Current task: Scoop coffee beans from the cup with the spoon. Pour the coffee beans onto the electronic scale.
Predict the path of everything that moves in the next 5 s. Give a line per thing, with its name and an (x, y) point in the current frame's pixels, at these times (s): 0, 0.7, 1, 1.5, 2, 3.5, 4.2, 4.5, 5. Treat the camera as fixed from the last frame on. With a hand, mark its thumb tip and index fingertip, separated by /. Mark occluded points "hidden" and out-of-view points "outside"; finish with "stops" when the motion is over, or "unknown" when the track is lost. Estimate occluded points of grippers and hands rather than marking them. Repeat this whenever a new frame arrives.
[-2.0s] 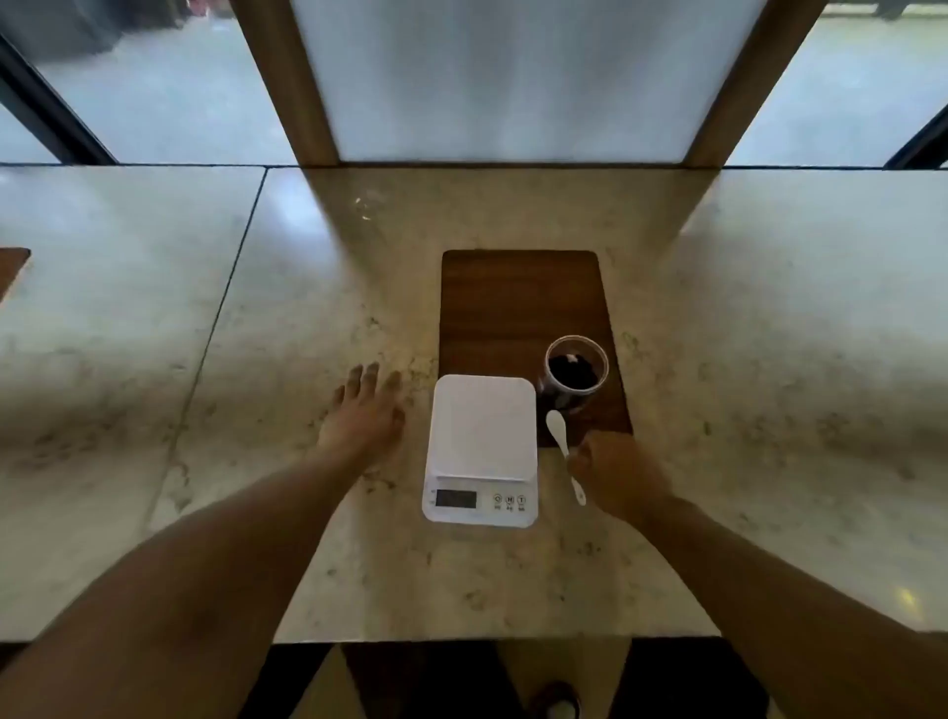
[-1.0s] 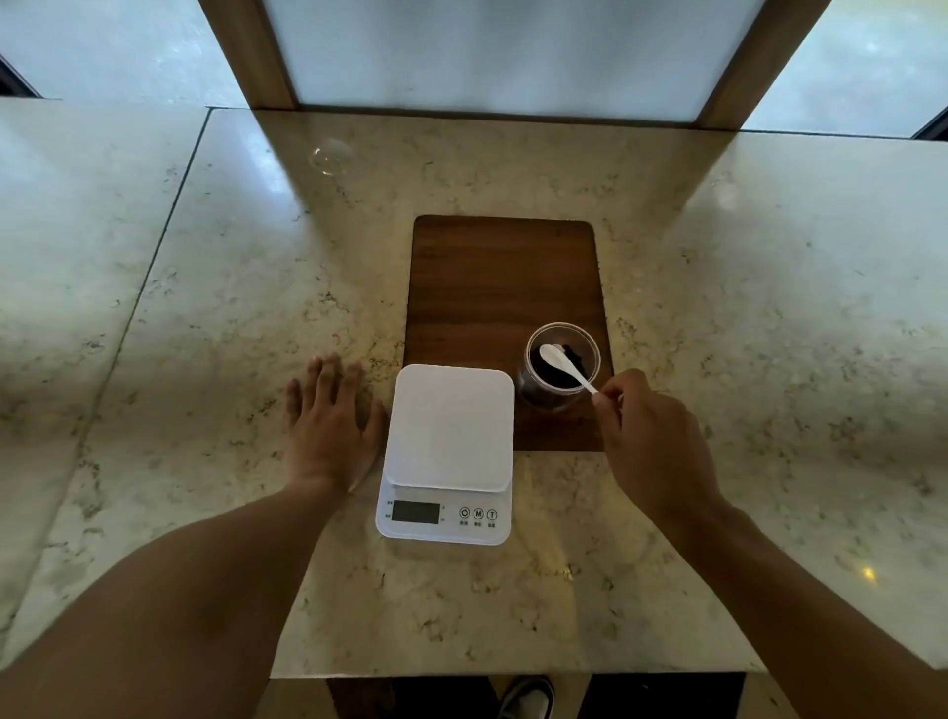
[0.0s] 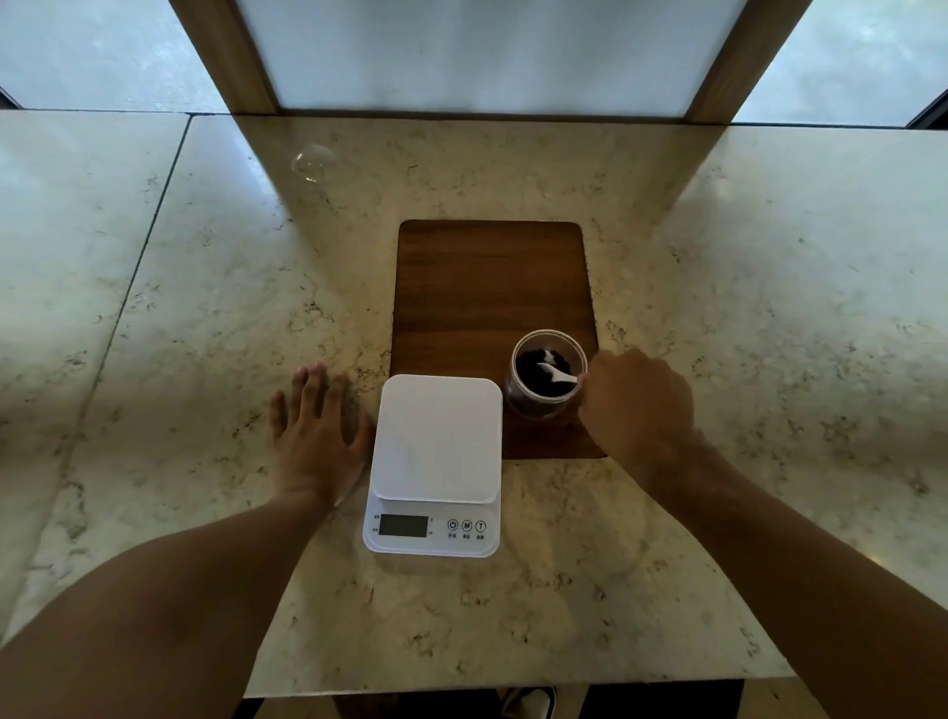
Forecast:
white plastic spoon: (566, 378) (562, 388) (564, 387) (570, 377) (556, 381) (566, 378) (566, 389) (509, 420) (477, 435)
spoonful of coffee beans: hidden hidden hidden hidden hidden (535, 360) (534, 366) (478, 402) (447, 421)
right hand: (593, 379)/(603, 383) (592, 381)/(598, 412) (593, 388)/(595, 423) (595, 361)/(616, 371) (581, 374)/(589, 396) (601, 382)/(598, 413) (601, 395)/(597, 429) (546, 426)/(546, 458) (511, 436)/(515, 463)

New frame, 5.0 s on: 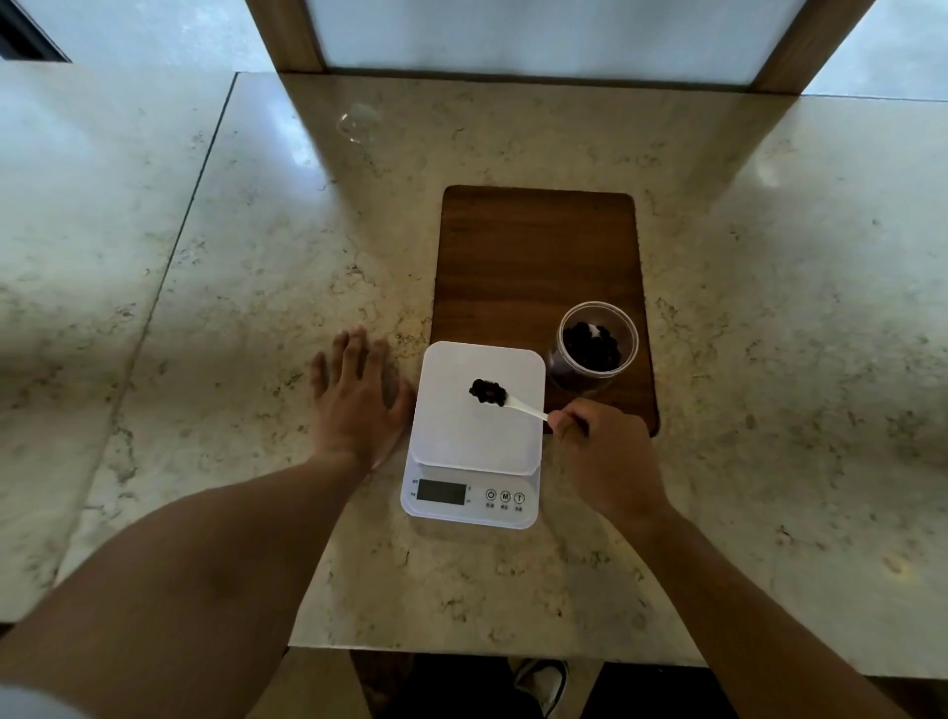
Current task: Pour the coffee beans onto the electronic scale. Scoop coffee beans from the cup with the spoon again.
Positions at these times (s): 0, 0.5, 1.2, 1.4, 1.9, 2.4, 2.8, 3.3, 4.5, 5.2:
white plastic spoon: (520, 406) (519, 393) (622, 342) (611, 333) (612, 362) (616, 360) (608, 358) (610, 355) (609, 353) (614, 362)
right hand: (556, 410)/(558, 437) (562, 402)/(569, 426) (650, 355)/(656, 373) (639, 341)/(646, 357) (644, 357)/(650, 369) (630, 344)/(650, 339) (638, 349)/(648, 368) (642, 348)/(645, 383) (632, 337)/(642, 348) (646, 356)/(650, 389)

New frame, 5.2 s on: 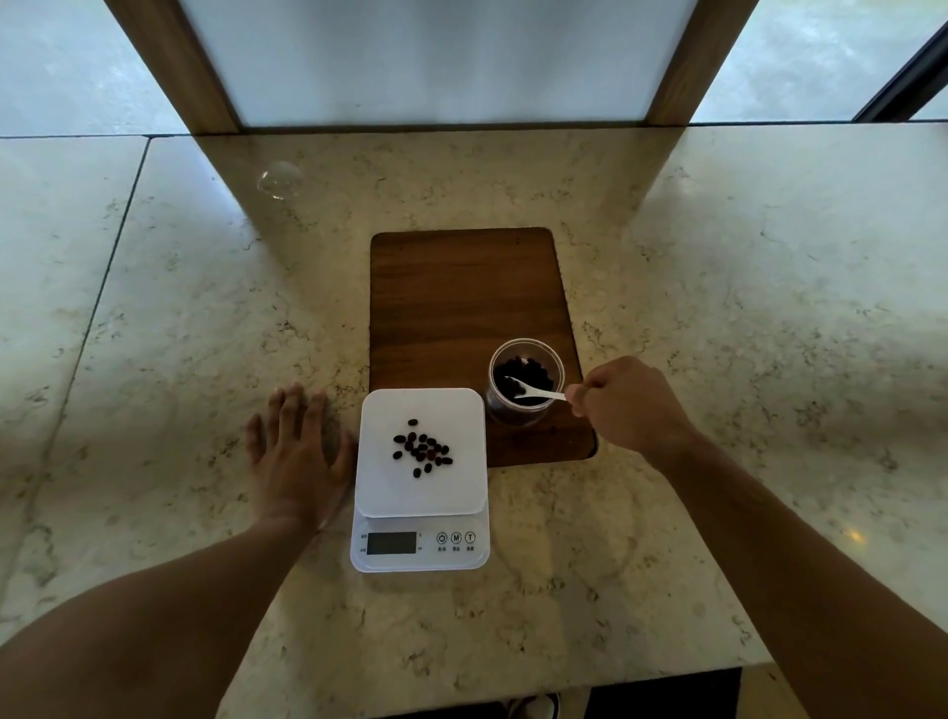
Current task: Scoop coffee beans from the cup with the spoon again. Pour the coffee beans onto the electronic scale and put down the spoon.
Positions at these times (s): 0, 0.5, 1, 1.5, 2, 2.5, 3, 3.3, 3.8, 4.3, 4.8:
white plastic spoon: (542, 393) (548, 389) (534, 387) (538, 381) (540, 381) (550, 385) (508, 401) (474, 440) (463, 444) (453, 437) (464, 433)
spoonful of coffee beans: hidden hidden hidden (509, 369) (509, 368) (516, 371) (474, 384) (440, 426) (431, 432) (429, 449) (426, 455)
right hand: (570, 384)/(578, 414) (576, 370)/(594, 389) (561, 381)/(570, 394) (575, 378)/(578, 413) (575, 379)/(578, 412) (585, 383)/(583, 414) (546, 396)/(543, 428) (508, 435)/(511, 467) (500, 444)/(506, 472) (497, 442)/(506, 469) (508, 446)/(510, 469)

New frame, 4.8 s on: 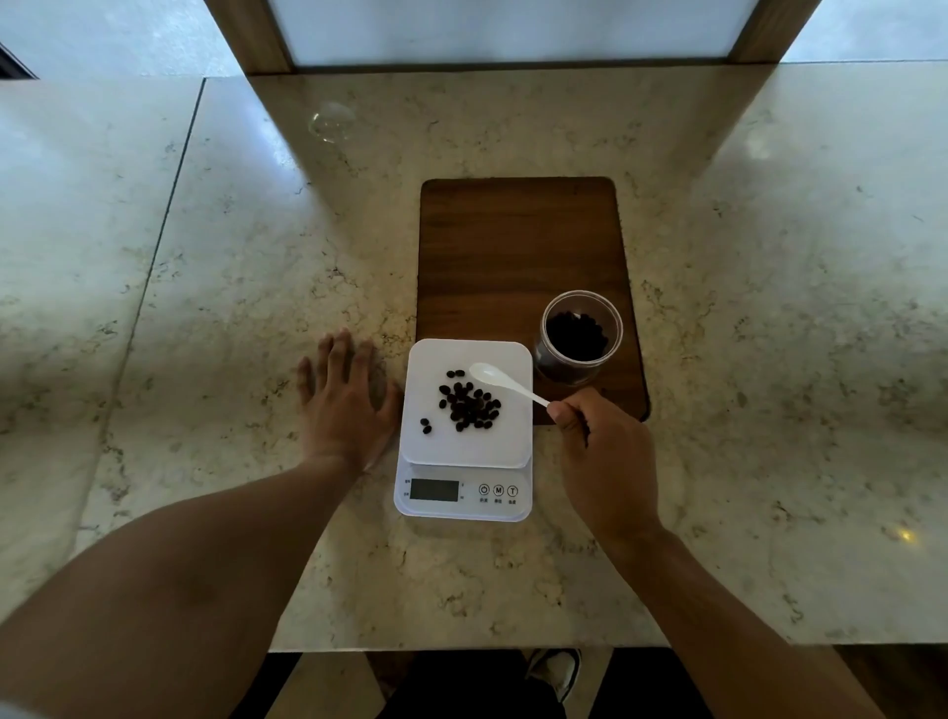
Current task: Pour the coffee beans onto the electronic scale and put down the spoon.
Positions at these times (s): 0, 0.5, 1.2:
white plastic spoon: (514, 385) (573, 433) (568, 429)
right hand: (559, 402)/(560, 425) (603, 469)/(591, 482) (564, 453)/(579, 467)

